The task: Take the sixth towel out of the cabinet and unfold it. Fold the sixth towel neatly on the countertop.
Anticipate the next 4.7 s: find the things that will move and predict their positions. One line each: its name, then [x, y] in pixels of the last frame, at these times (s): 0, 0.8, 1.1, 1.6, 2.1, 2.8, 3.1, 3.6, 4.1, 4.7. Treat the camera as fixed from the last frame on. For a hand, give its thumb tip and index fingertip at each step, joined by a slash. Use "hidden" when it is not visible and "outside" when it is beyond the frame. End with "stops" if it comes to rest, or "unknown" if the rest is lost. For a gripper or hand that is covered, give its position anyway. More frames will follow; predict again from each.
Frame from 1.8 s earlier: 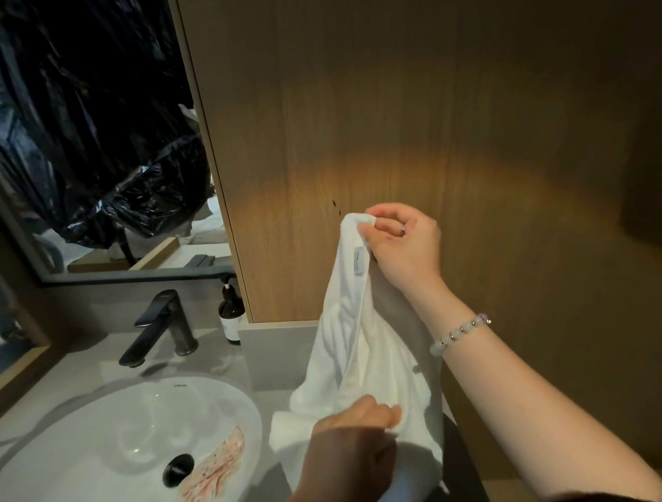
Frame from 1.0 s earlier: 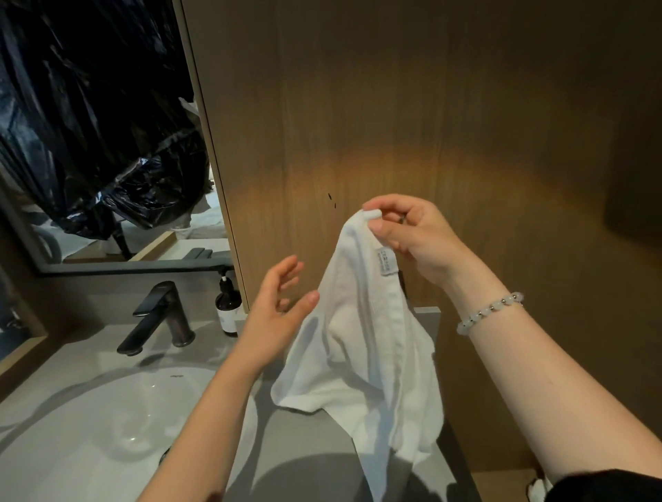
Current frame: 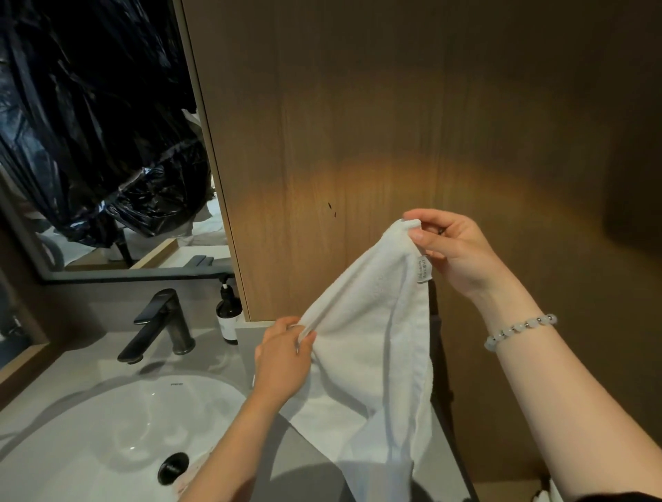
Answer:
white towel: [364, 362] [366, 387] [378, 400] [388, 408] [377, 401] [373, 403] [380, 410] [416, 458] outside outside
left hand: [309, 327]/[312, 328] [318, 306]/[287, 327] [313, 387]/[286, 392] [334, 397]/[334, 398] [295, 335]/[258, 353] [271, 331]/[252, 313] [264, 345]/[251, 346] [253, 381]/[245, 399] outside outside
right hand: [405, 232]/[401, 218] [443, 255]/[442, 244] [447, 260]/[446, 250] [448, 266]/[447, 258] [458, 271]/[459, 262] [479, 292]/[478, 283] [485, 293]/[488, 286] [524, 309]/[535, 300] outside outside

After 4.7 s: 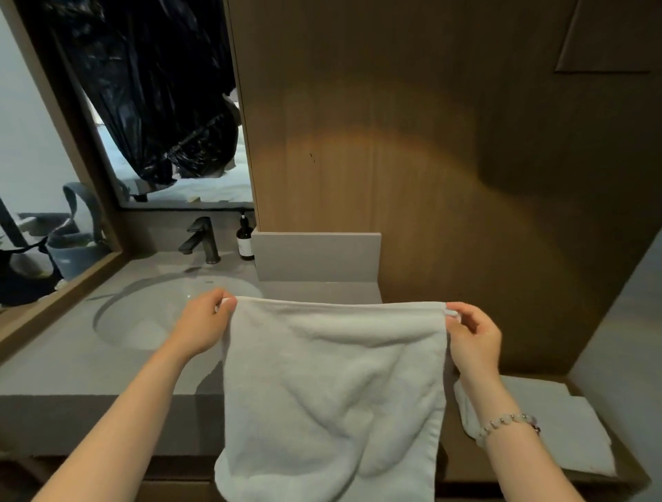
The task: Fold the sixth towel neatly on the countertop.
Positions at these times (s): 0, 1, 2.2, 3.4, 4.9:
white towel: [336, 404] [308, 337] [315, 331] stops
left hand: [231, 296]/[235, 307] [254, 285]/[256, 285] [262, 284]/[260, 293] [249, 308]/[245, 317] [244, 320]/[238, 327]
right hand: [445, 315]/[444, 303] [379, 283]/[373, 276] [377, 281]/[380, 289] [383, 303]/[390, 304] [383, 322]/[391, 327]

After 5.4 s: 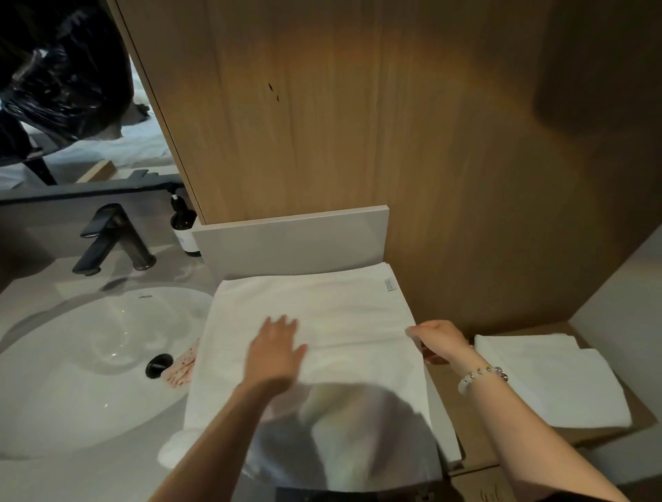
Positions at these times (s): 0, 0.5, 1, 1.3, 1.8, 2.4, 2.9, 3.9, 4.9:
left hand: [307, 338]/[290, 314] [383, 352]/[375, 325] [384, 347]/[375, 321] [384, 348]/[375, 318] [382, 344]/[374, 315] [386, 342]/[376, 314] [383, 342]/[376, 315] [397, 349]/[377, 315] [390, 347]/[389, 320]
right hand: [409, 332]/[412, 342] [401, 337]/[405, 353] [406, 342]/[419, 374] [408, 357]/[418, 388] [432, 352]/[422, 397] [428, 397]/[446, 420] [449, 407]/[485, 444] [459, 451]/[475, 470] [403, 317]/[410, 321]

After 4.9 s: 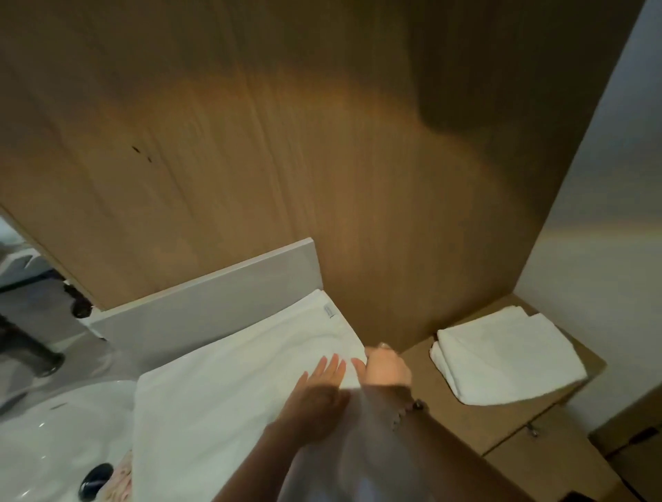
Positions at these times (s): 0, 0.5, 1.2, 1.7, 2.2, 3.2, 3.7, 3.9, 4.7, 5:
white towel: [269, 424] [273, 438] [274, 430] [272, 423] [270, 420] [274, 434] [275, 437] [271, 437] [270, 449] [267, 451]
left hand: [348, 387]/[342, 355] [256, 383]/[238, 356] [226, 395]/[198, 373] [201, 389]/[176, 385] [147, 361]/[152, 385] [139, 464]/[143, 465] outside outside outside outside
right hand: [354, 349]/[363, 349] [335, 342]/[331, 320] [278, 355]/[292, 316] [275, 357]/[288, 324] [316, 293]/[324, 298] [186, 431]/[168, 410] [179, 477]/[168, 438] [180, 478]/[169, 437] [176, 483]/[169, 435] outside/[150, 460]

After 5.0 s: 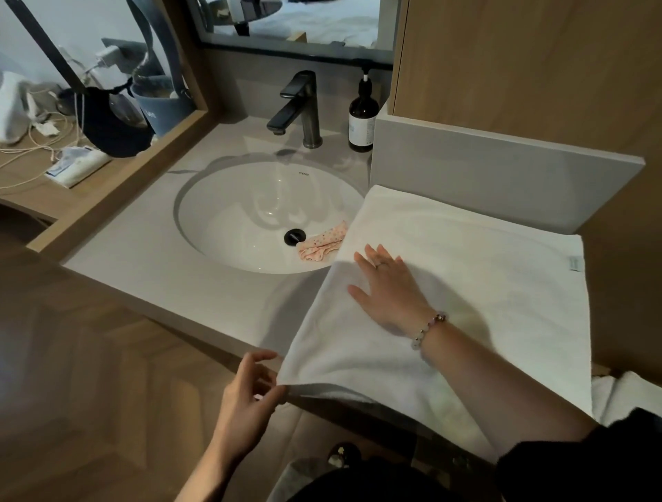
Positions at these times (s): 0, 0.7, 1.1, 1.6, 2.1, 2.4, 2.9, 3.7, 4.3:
white towel: [450, 311] [450, 311] [452, 317] [441, 327] [443, 329] [446, 330] [449, 327] [446, 334] [448, 334]
left hand: [289, 390]/[282, 361] [307, 371]/[310, 383] [384, 424]/[376, 400] [389, 434]/[403, 459] [378, 422]/[381, 426] [387, 425]/[391, 433] [389, 423]/[388, 440] [295, 380]/[301, 394] [291, 380]/[292, 381]
right hand: [349, 281]/[358, 247] [342, 294]/[352, 258] [416, 311]/[432, 283] [444, 332]/[447, 302] [444, 353]/[477, 313] [440, 358]/[482, 315] [440, 358]/[481, 316] [580, 450]/[587, 476] [566, 494]/[601, 478]

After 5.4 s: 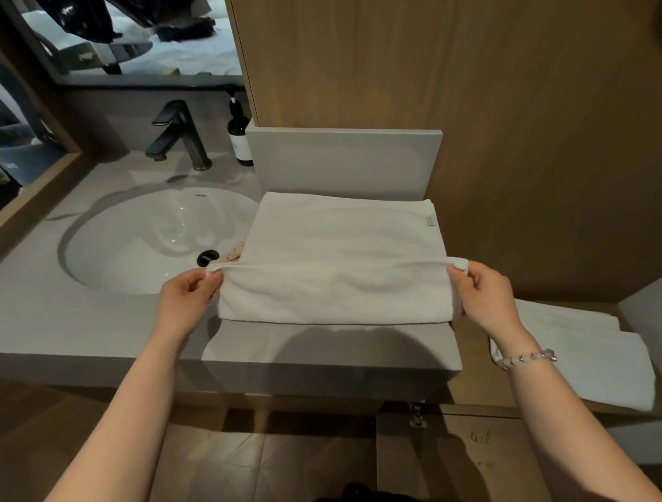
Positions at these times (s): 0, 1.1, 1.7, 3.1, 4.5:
white towel: [339, 264] [346, 246] stops
left hand: [220, 272]/[225, 283] [246, 235]/[238, 246] [338, 254]/[328, 238] [306, 251]/[273, 228] [260, 181]/[258, 188]
right hand: [450, 264]/[445, 282] [439, 242]/[445, 257] [349, 270]/[351, 257] [392, 247]/[415, 229] [423, 184]/[419, 192]

